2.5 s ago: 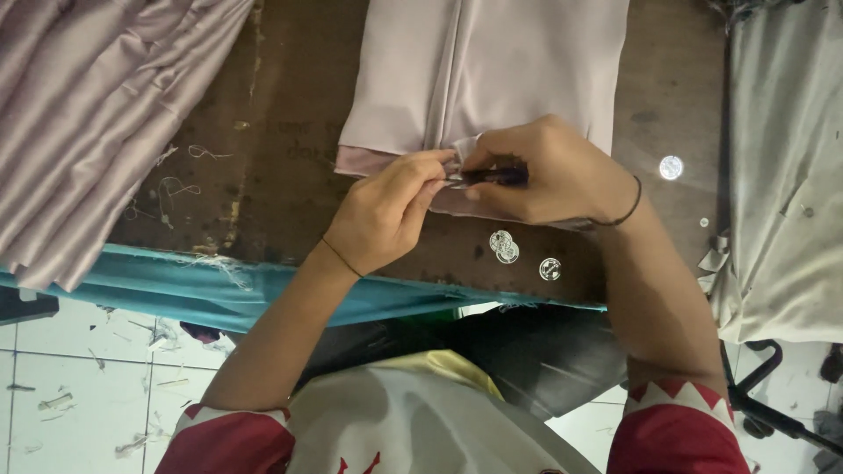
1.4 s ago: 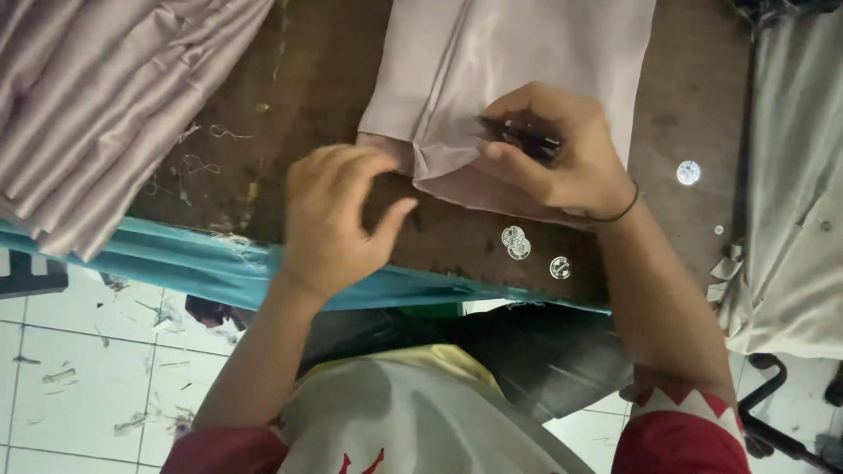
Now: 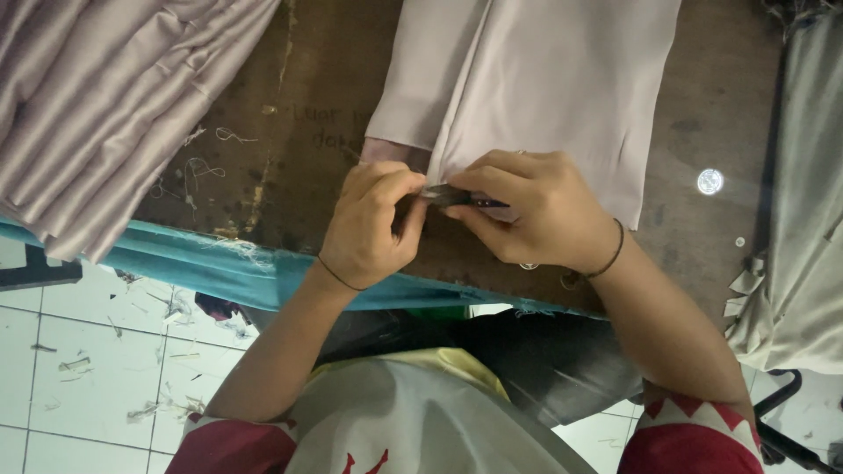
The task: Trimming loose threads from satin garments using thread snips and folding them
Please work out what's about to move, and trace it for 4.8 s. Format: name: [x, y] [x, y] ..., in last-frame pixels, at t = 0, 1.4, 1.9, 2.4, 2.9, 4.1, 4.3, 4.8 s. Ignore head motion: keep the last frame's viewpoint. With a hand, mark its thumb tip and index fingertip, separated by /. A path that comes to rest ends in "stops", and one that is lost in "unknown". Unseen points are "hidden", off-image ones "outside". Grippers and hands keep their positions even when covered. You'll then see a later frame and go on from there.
dark thread snips: [466, 198] [472, 198] [469, 201] [471, 199] [470, 202] [563, 138] [678, 190] [662, 240]
left hand: [423, 195]/[420, 177] [430, 195]/[431, 180] [431, 196]/[440, 178] [434, 195]/[444, 176] [436, 197]/[446, 180] [427, 206]/[439, 180] [430, 194]/[438, 183] [405, 166]/[400, 169]
right hand: [450, 208]/[453, 183] [458, 211]/[454, 189] [459, 212]/[459, 193] [463, 208]/[466, 194] [466, 211]/[467, 198] [532, 150]/[544, 122] [599, 199]/[637, 158] [619, 233]/[637, 207]

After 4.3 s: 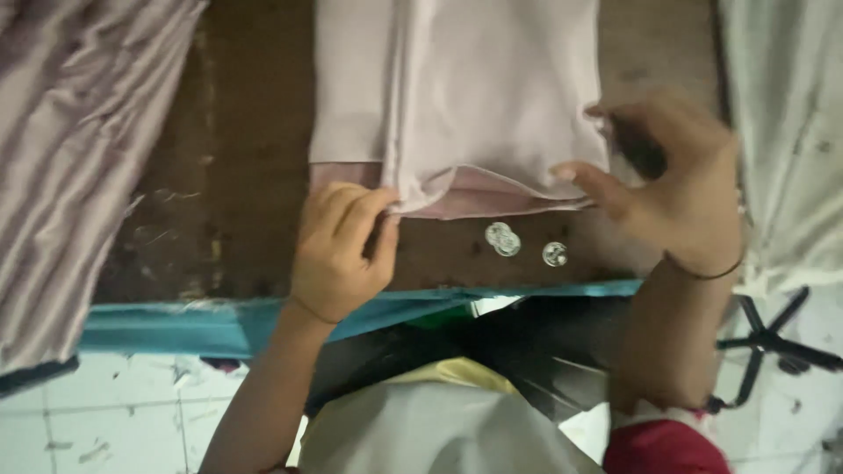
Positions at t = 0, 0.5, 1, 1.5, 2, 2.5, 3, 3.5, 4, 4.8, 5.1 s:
dark thread snips: [635, 145] [635, 196] [646, 182] [540, 208] [501, 192] [497, 191] [497, 190] [498, 189] [498, 190] [525, 190] [507, 189]
left hand: [389, 208]/[393, 196] [355, 186]/[351, 190] [467, 201]/[478, 170] [475, 172]/[487, 173] [470, 186]/[488, 189] [468, 186]/[488, 190] [469, 187]/[491, 191] [468, 192]/[492, 189] [470, 189]/[492, 190] [463, 178]/[486, 178] [465, 180]/[491, 180]
right hand: [559, 172]/[587, 121] [591, 199]/[602, 169] [612, 179]/[636, 127] [516, 207]/[530, 180] [509, 196]/[507, 180] [523, 196]/[509, 188] [522, 195]/[510, 187] [517, 192]/[511, 183] [511, 194]/[509, 183] [531, 199]/[543, 186] [518, 199]/[519, 186]

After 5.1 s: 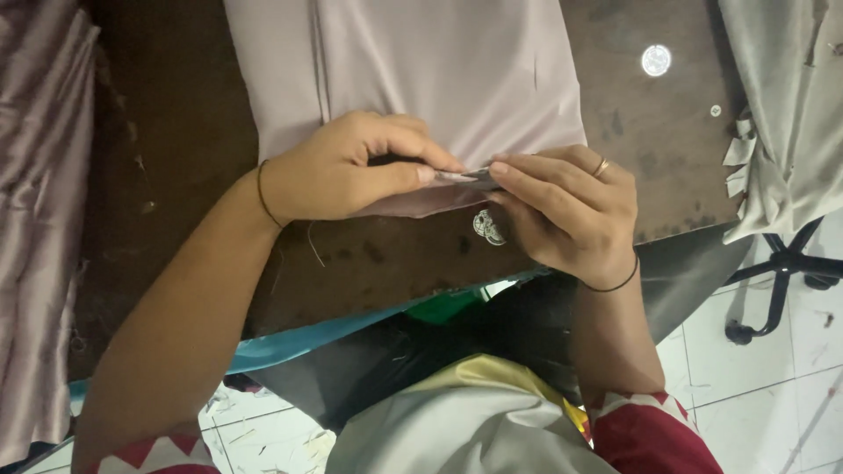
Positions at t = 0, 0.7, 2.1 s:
dark thread snips: [482, 178] [479, 178] [533, 184]
left hand: [433, 175]/[463, 169] [433, 178]/[465, 173] [388, 152]/[425, 112]
right hand: [497, 186]/[495, 171] [513, 183]/[491, 179] [507, 183]/[528, 147]

